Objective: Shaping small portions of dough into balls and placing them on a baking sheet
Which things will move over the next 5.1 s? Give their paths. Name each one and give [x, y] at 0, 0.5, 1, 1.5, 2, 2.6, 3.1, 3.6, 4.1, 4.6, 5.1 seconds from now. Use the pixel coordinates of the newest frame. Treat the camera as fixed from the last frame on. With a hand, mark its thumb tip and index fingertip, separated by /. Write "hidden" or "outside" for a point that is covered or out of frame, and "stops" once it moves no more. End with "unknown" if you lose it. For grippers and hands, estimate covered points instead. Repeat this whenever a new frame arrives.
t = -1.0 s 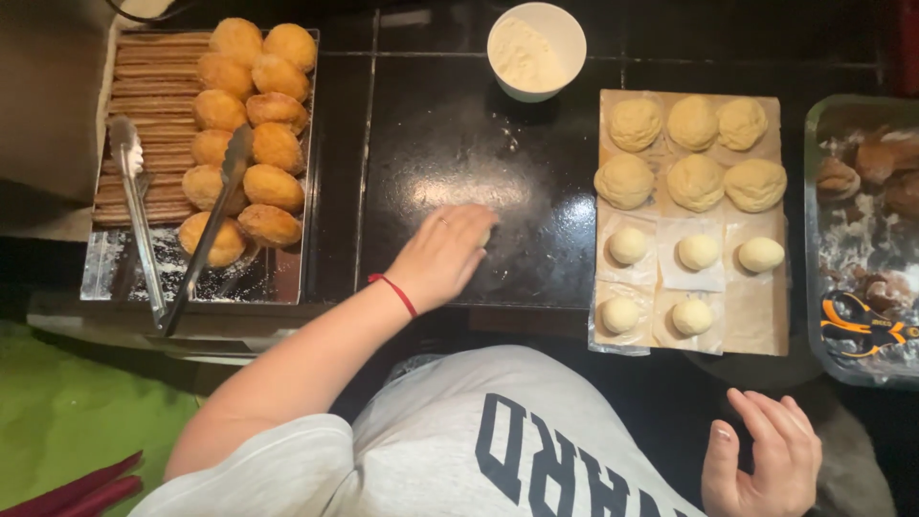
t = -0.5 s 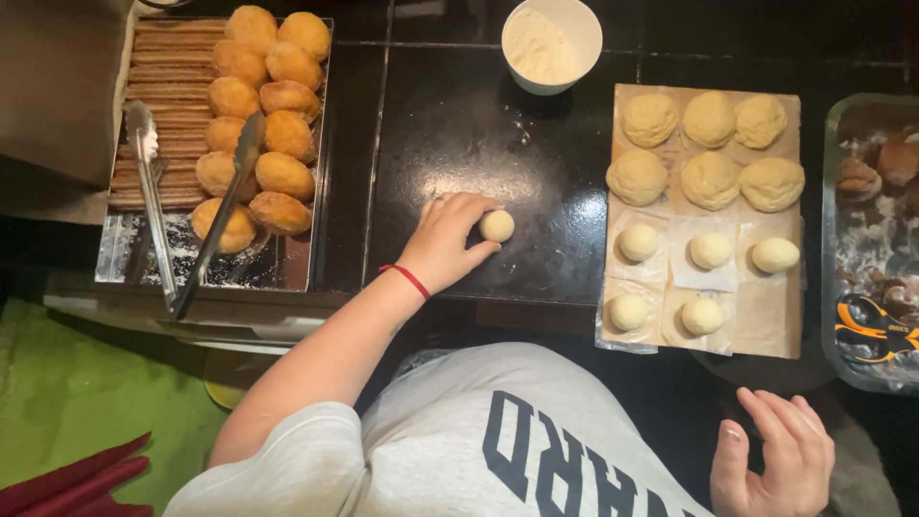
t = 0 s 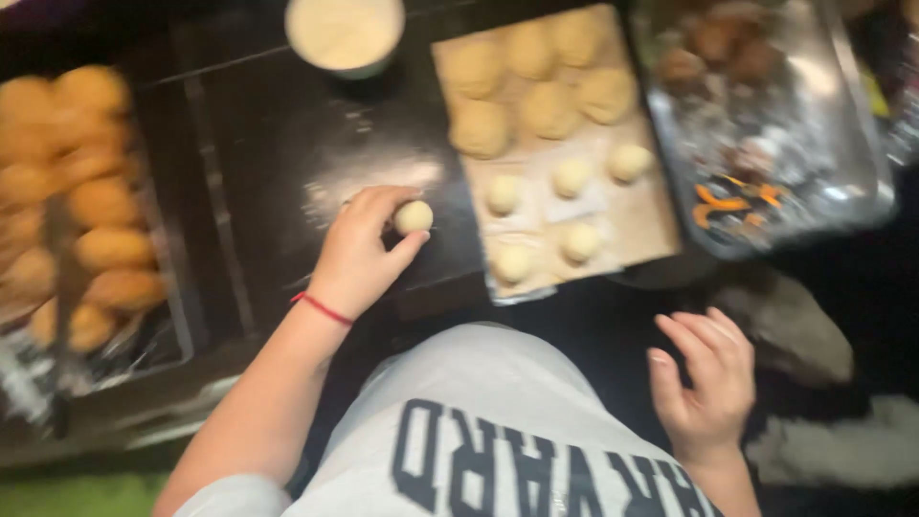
small smooth dough ball: [414, 218] [657, 233] [648, 225] stops
flat round dough portion: [481, 128] [481, 128] [481, 128] [495, 131] [467, 116] [338, 167] [327, 166] stops
flat round dough portion: [471, 68] [471, 68] [471, 68] [471, 68] [471, 68] [471, 68] [471, 68] [471, 68] [471, 68] [468, 73] [450, 66]
left hand: [419, 236]/[417, 198] [656, 244]/[666, 224] [560, 175]/[567, 138] [511, 155]/[494, 105] [467, 105]/[456, 94] [349, 182]/[319, 137] [474, 183]/[473, 174] [475, 192]/[475, 170] [406, 255]/[411, 232] [341, 234]/[301, 190] [370, 173]/[345, 128]
right hand: [659, 349]/[666, 322] [733, 376]/[741, 352] [740, 342]/[745, 319] [577, 180]/[555, 161] [547, 165]/[533, 169] [549, 160]/[515, 154] [529, 145]/[499, 141] [529, 123]/[495, 115] [372, 165]/[328, 172] [461, 88]/[454, 62] [458, 92]/[449, 41]

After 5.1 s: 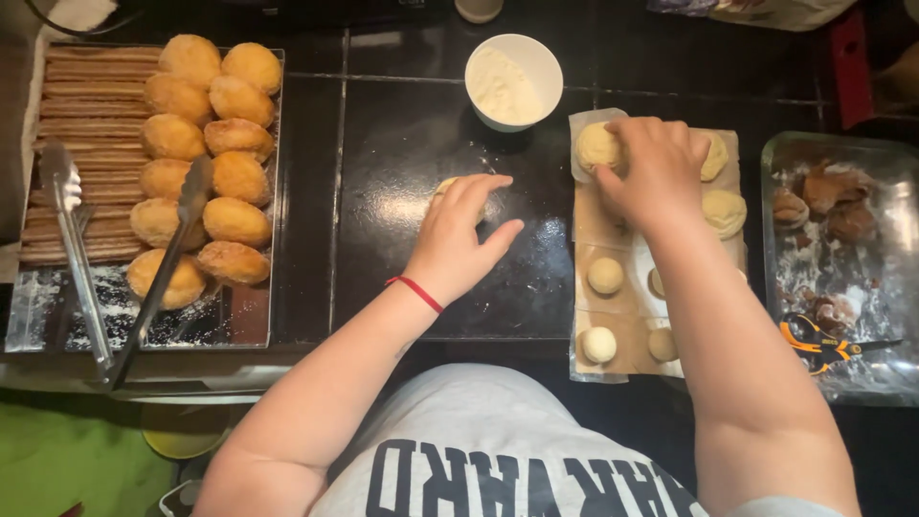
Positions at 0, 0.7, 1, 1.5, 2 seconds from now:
flat round dough portion: [599, 146] [497, 251] [511, 265] stops
translucent parchment square: [592, 124] [445, 223] [461, 233] [528, 196] [519, 185]
left hand: [516, 227]/[509, 181] [420, 208]/[414, 213] [430, 215]/[426, 222] [499, 201]/[499, 185] [522, 237]/[516, 216]
right hand: [601, 172]/[612, 128] [503, 278]/[518, 239] [536, 287]/[527, 230] [556, 201]/[562, 175] [554, 223]/[516, 202]

